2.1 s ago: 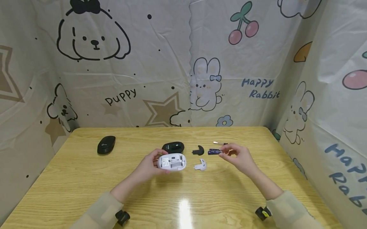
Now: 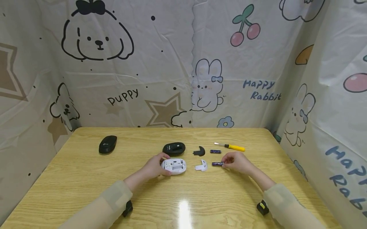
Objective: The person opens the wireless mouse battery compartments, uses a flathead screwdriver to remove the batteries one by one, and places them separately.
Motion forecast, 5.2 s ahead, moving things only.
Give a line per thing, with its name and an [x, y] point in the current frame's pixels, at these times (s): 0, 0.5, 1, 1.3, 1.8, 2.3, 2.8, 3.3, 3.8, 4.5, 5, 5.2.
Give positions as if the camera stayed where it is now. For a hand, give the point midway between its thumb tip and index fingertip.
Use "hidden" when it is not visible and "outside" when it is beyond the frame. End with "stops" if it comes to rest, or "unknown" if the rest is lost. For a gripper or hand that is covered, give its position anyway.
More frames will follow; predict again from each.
left hand: [171, 164] [172, 164] [170, 165] [168, 163] [159, 156] [146, 145] [127, 134] [112, 130] [102, 132] [100, 137] [104, 141] [105, 142]
right hand: [221, 163] [221, 164] [221, 162] [220, 160] [214, 153] [205, 146] [191, 139] [174, 136] [155, 135] [140, 140] [136, 146] [135, 148]

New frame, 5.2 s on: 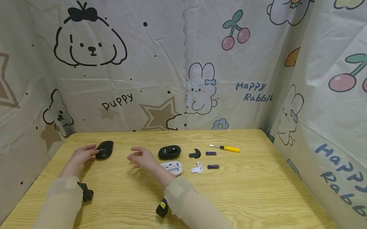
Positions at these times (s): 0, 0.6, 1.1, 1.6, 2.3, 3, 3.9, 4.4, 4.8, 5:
black wireless mouse with white logo: [104, 149] [112, 153] [118, 159] [120, 163] [124, 160] [133, 150] [151, 140] [164, 140] [171, 142] [173, 147]
left hand: [99, 146] [107, 150] [114, 156] [116, 161] [120, 158] [127, 147] [143, 138] [156, 136] [163, 139] [165, 142]
right hand: [130, 152] [128, 155] [129, 157] [129, 161] [132, 157] [141, 149] [160, 141] [173, 139] [181, 143] [183, 148]

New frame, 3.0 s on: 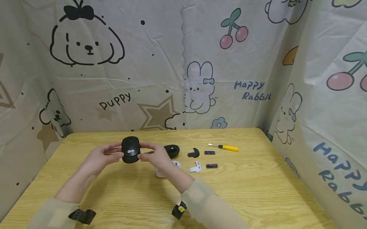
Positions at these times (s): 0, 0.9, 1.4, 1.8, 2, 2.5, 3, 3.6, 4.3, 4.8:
black wireless mouse with white logo: [131, 149] [148, 140] [162, 139] [170, 142] [171, 147] [175, 153] [175, 155] stops
left hand: [125, 147] [141, 137] [154, 135] [161, 139] [163, 142] [166, 148] [167, 154] [167, 154] [167, 157] [170, 155]
right hand: [139, 149] [158, 140] [171, 138] [179, 142] [181, 148] [183, 154] stops

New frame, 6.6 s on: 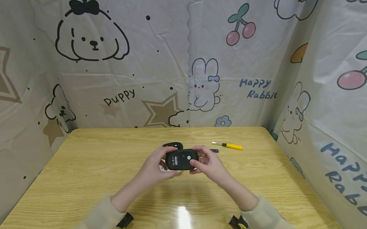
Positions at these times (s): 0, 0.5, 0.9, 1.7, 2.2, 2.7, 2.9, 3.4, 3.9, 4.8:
black wireless mouse with white logo: [182, 160] [182, 162] [182, 165] [182, 165] [180, 165] [177, 165] [174, 165] stops
black battery cover: [194, 159] [193, 161] [194, 164] [195, 165] [195, 164] [198, 166] [201, 168] [203, 177] [203, 183] [203, 188]
left hand: [178, 160] [177, 162] [178, 165] [178, 165] [176, 165] [173, 165] [170, 165] [167, 164] stops
right hand: [189, 154] [188, 157] [187, 162] [187, 161] [189, 158] [196, 157] [199, 159] [202, 168] [202, 174] [202, 178]

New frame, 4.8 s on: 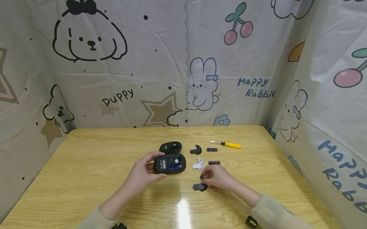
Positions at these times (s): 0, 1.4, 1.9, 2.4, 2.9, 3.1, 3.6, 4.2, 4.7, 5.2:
yellow flathead screwdriver: [227, 144] [227, 144] [227, 144] [227, 144] [226, 144] [226, 144] [226, 144] [227, 140] [228, 138] [228, 135]
right hand: [201, 177] [218, 143] [223, 134] [225, 137] [226, 142] [226, 143] [225, 143] [227, 141] [228, 139] [228, 135]

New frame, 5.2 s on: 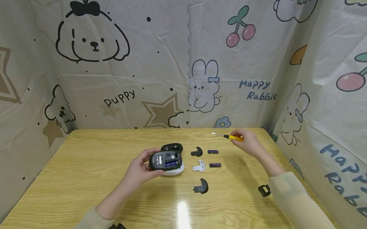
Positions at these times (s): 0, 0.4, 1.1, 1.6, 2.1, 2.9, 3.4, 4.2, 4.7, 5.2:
yellow flathead screwdriver: [230, 137] [228, 135] [222, 138] [213, 147] [206, 154] [202, 158] [199, 159] [196, 159] [203, 157] [203, 157]
right hand: [230, 138] [229, 136] [222, 139] [213, 147] [207, 154] [204, 158] [202, 159] [199, 159] [204, 156] [205, 156]

